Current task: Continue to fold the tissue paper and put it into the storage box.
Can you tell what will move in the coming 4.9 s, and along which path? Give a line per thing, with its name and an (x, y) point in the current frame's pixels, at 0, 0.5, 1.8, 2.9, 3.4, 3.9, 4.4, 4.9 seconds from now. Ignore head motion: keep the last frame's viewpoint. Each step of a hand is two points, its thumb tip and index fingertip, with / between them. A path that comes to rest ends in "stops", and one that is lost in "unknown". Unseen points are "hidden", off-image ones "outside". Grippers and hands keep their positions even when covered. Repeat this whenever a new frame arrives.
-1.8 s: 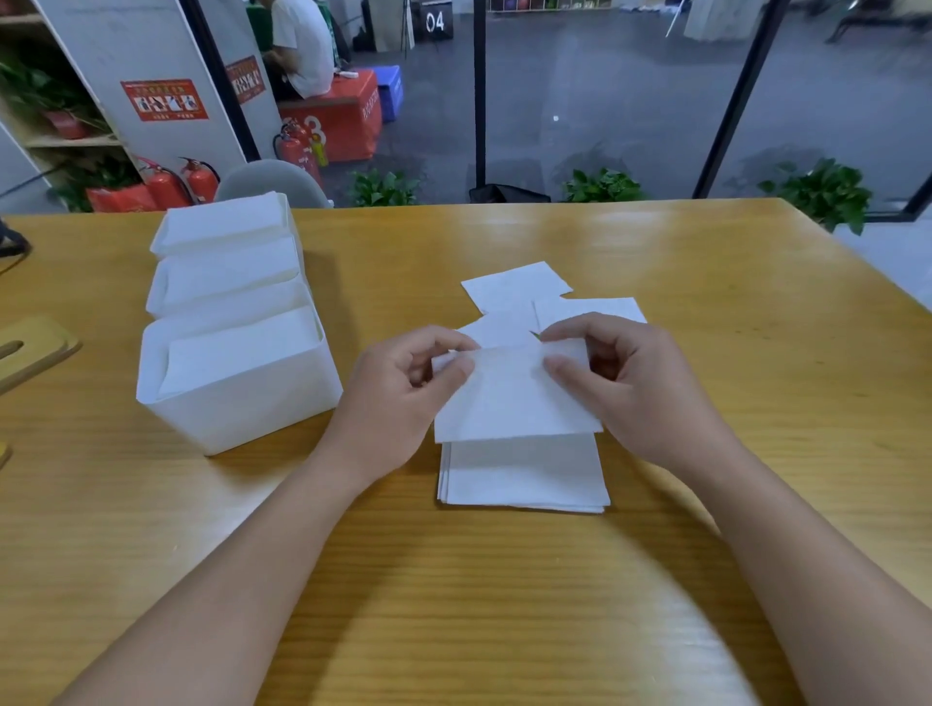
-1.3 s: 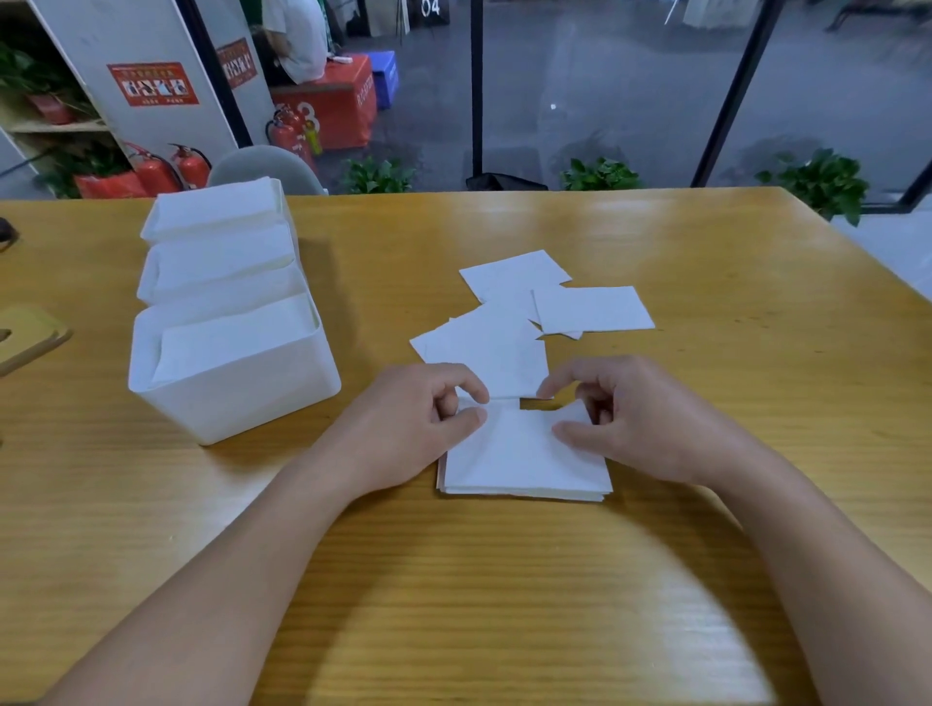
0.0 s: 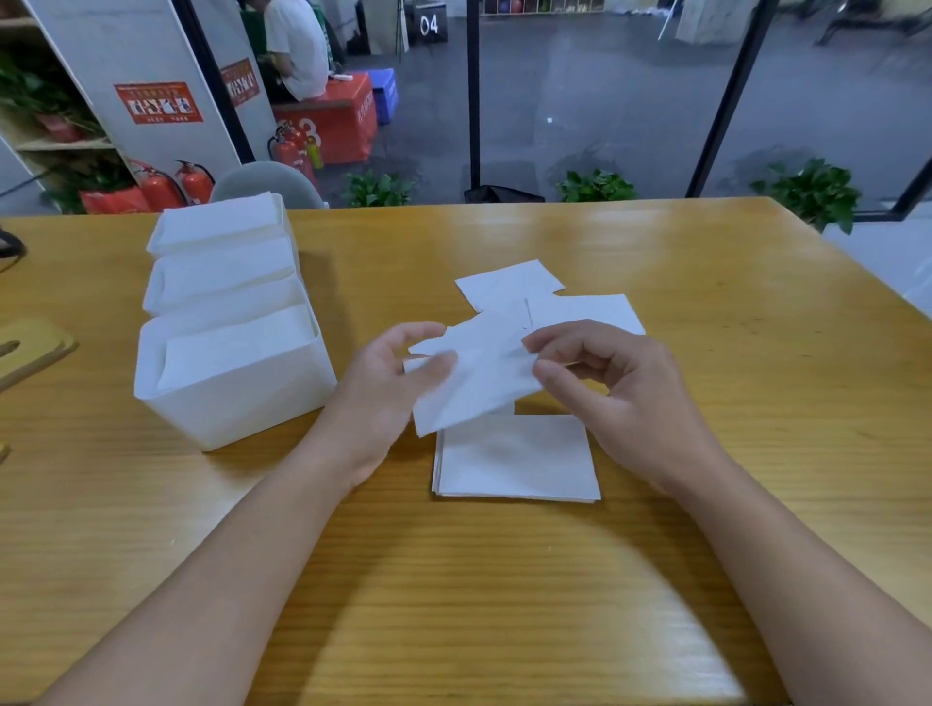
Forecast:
white folded tissue: (476, 378) (518, 426) (520, 455) hidden hidden hidden hidden hidden
white folded tissue: (488, 323) (488, 323) (476, 342) (521, 452) (522, 457) (522, 457) (522, 457) hidden
white folded tissue: (498, 409) (498, 409) (498, 409) (498, 409) (478, 368) (501, 352) (527, 393) (522, 447)
left hand: (451, 348)/(452, 331) (478, 384)/(480, 359) (432, 339)/(430, 344) (483, 421)/(487, 401) (466, 372)/(455, 361) (457, 339)/(474, 324) (487, 374)/(474, 303) (478, 419)/(490, 372)
right hand: (548, 369)/(549, 375) (559, 406)/(557, 391) (542, 414)/(551, 415) (562, 421)/(554, 406) (535, 425)/(539, 413) (540, 364)/(552, 325) (563, 378)/(559, 335) (548, 427)/(560, 393)

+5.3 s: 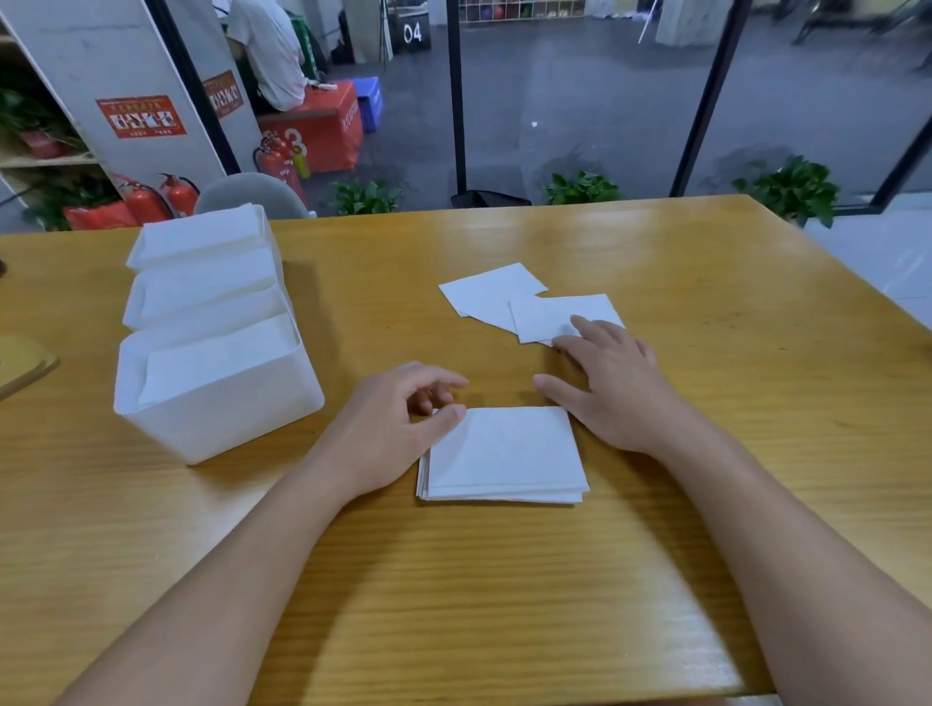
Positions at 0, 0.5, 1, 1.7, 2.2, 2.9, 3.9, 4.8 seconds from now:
white folded tissue: (565, 316) (512, 356) (499, 363) (484, 366) (502, 433) (501, 449) (501, 449) hidden
white folded tissue: (494, 309) (494, 309) (494, 309) (494, 309) (494, 309) (474, 362) (465, 363) (500, 449)
left hand: (461, 408)/(469, 388) (458, 409)/(470, 390) (461, 387)/(461, 363) (442, 354)/(445, 346) (459, 390)/(459, 394) (457, 390)/(449, 400) (421, 348)/(412, 323) (453, 401)/(455, 395)
right hand: (539, 376)/(551, 343) (545, 368)/(538, 341) (546, 360)/(555, 367) (526, 343)/(527, 315) (541, 400)/(534, 380) (500, 364)/(528, 361) (521, 368)/(525, 350) (541, 416)/(538, 404)

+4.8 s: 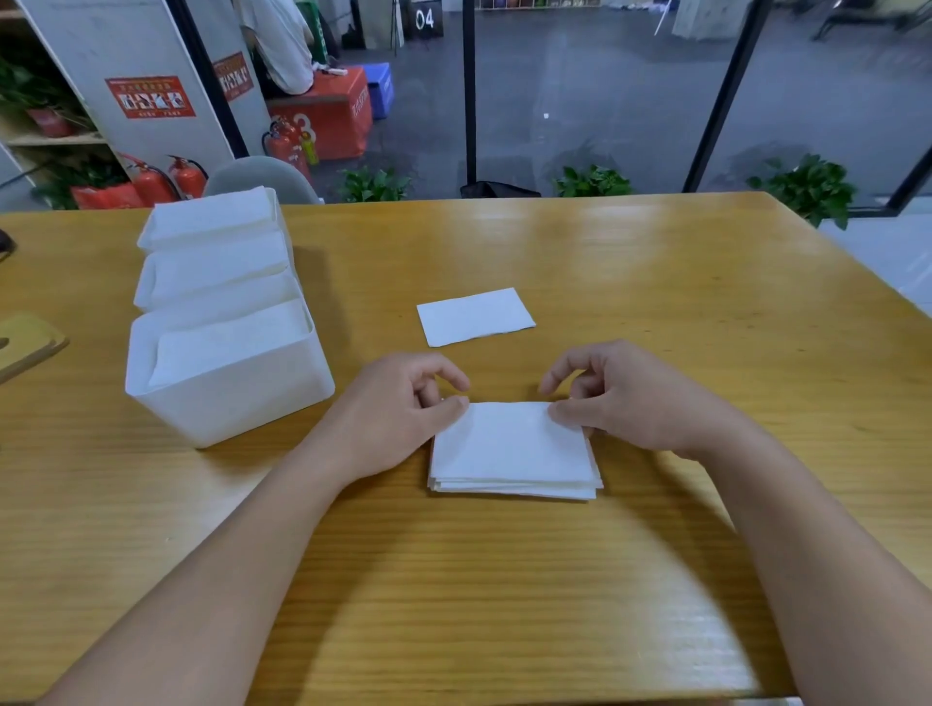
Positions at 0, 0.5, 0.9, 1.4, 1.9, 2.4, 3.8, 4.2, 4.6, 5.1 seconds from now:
white folded tissue: (476, 316) (474, 316) (498, 367) (505, 365) (494, 349) (506, 384) hidden hidden hidden hidden
stack of white tissues: (513, 454) (513, 454) (513, 454) (513, 454) (513, 454) (513, 454) (516, 467) (503, 366) (486, 331) (490, 333)
left hand: (467, 393)/(468, 387) (462, 378)/(459, 386) (458, 378)/(457, 387) (459, 381)/(457, 389) (461, 353)/(437, 315) (460, 371)/(459, 344) (488, 444)/(446, 353) (461, 351)/(468, 336) (462, 339)/(447, 301) (471, 353)/(456, 296)
right hand: (555, 410)/(553, 398) (522, 356)/(515, 335) (550, 355)/(548, 357) (549, 363)/(540, 327) (549, 345)/(540, 336) (566, 368)/(568, 339) (534, 459)/(555, 435) (528, 372)/(528, 344) (517, 344)/(518, 313) (517, 347)/(520, 299)

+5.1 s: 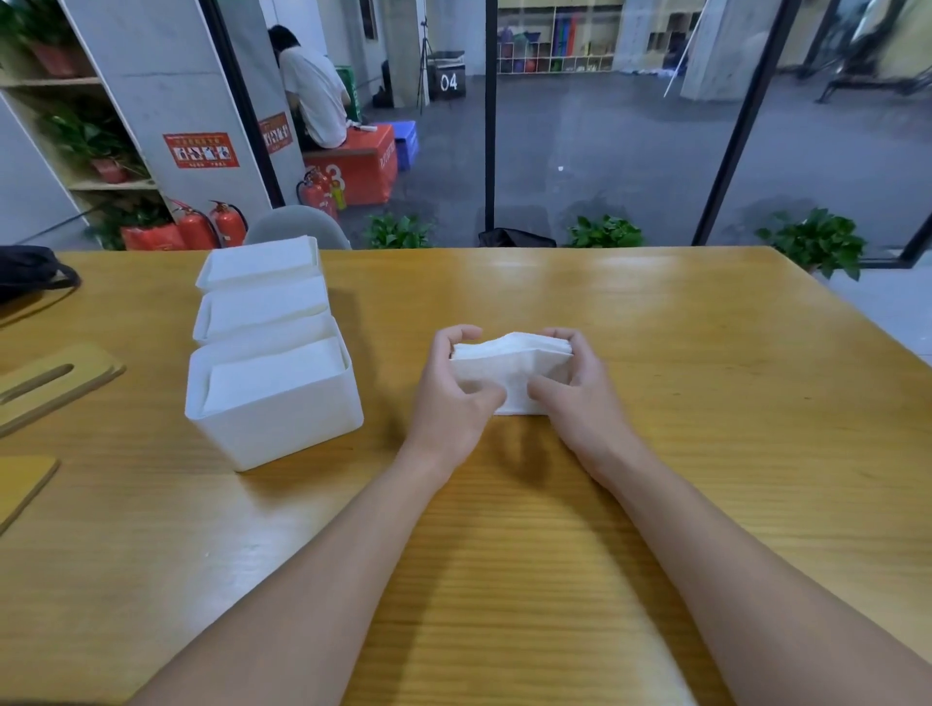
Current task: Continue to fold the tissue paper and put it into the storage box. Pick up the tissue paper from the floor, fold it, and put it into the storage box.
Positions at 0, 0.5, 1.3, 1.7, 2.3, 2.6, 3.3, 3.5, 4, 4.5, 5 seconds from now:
stack of white tissues: (511, 373) (512, 385) (506, 388) (513, 403) (377, 430) (273, 354) (280, 368) (281, 368) (270, 371) stops
left hand: (492, 391)/(479, 338) (490, 392)/(471, 357) (481, 387)/(477, 364) (483, 398)/(457, 347) (298, 456)/(293, 441) (209, 378)/(201, 366) (226, 369)/(210, 396) (233, 355)/(224, 368) (466, 436)/(461, 420) (481, 358)/(481, 355) (476, 357)/(479, 343)
right hand: (535, 386)/(538, 343) (546, 341)/(542, 342) (549, 335)/(533, 342) (554, 402)/(543, 384) (432, 414)/(429, 412) (325, 339)/(318, 322) (302, 357)/(304, 352) (303, 353)/(309, 333) (498, 444)/(506, 406) (513, 377)/(523, 361) (512, 372)/(519, 352)

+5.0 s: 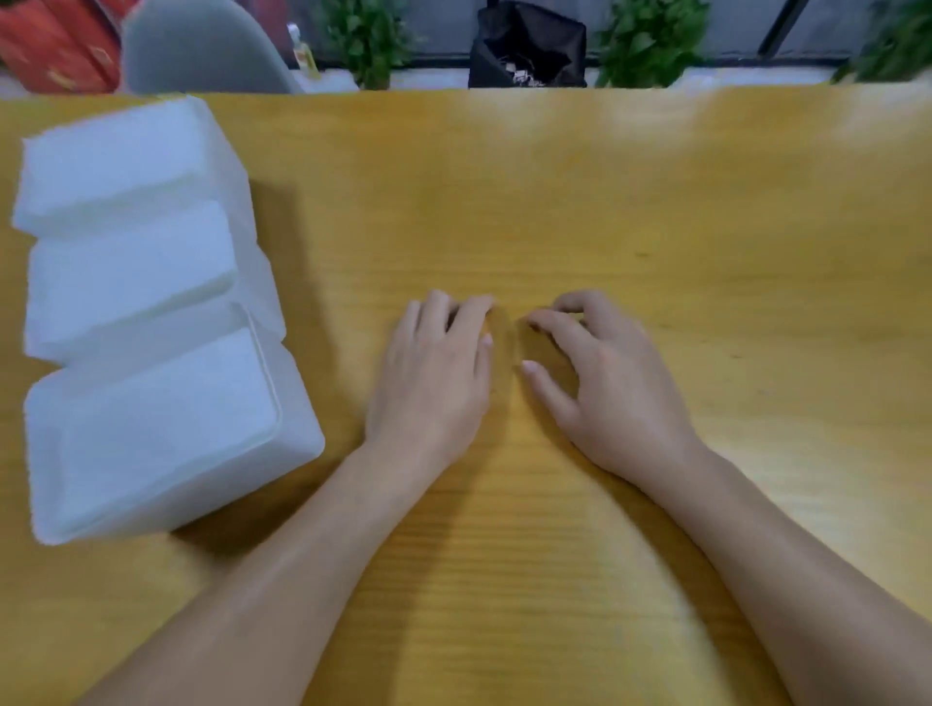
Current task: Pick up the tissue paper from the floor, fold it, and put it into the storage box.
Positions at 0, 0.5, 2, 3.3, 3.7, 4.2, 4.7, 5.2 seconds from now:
left hand: (479, 335)/(483, 304) (784, 209)/(738, 188) outside unknown
right hand: (532, 362)/(542, 321) outside outside unknown

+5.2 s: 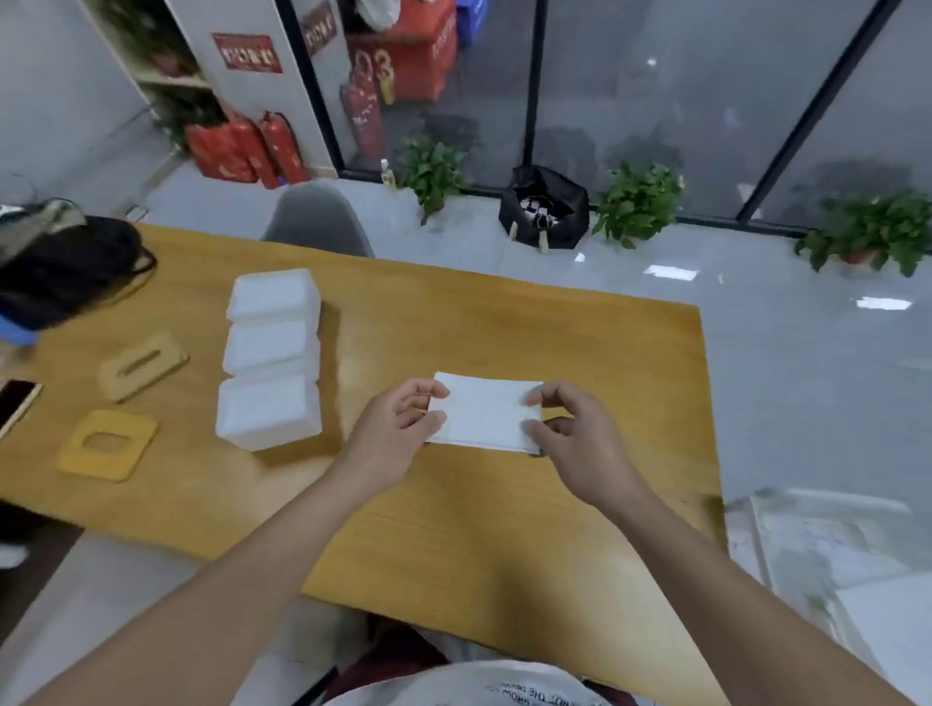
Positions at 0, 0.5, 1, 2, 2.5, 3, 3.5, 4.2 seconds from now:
stack of white tissues: (485, 413) (286, 398) (281, 407) (254, 405) (254, 405) hidden hidden hidden
left hand: (445, 413)/(450, 398) (218, 394)/(218, 374) (217, 400)/(219, 389) (287, 374)/(292, 372) (636, 439)/(641, 441) (912, 642)/(913, 633) (910, 621)/(899, 574) outside
right hand: (532, 421)/(531, 408) (296, 386)/(288, 366) (282, 395)/(280, 379) (303, 372)/(308, 353) (650, 448)/(652, 422) outside outside outside

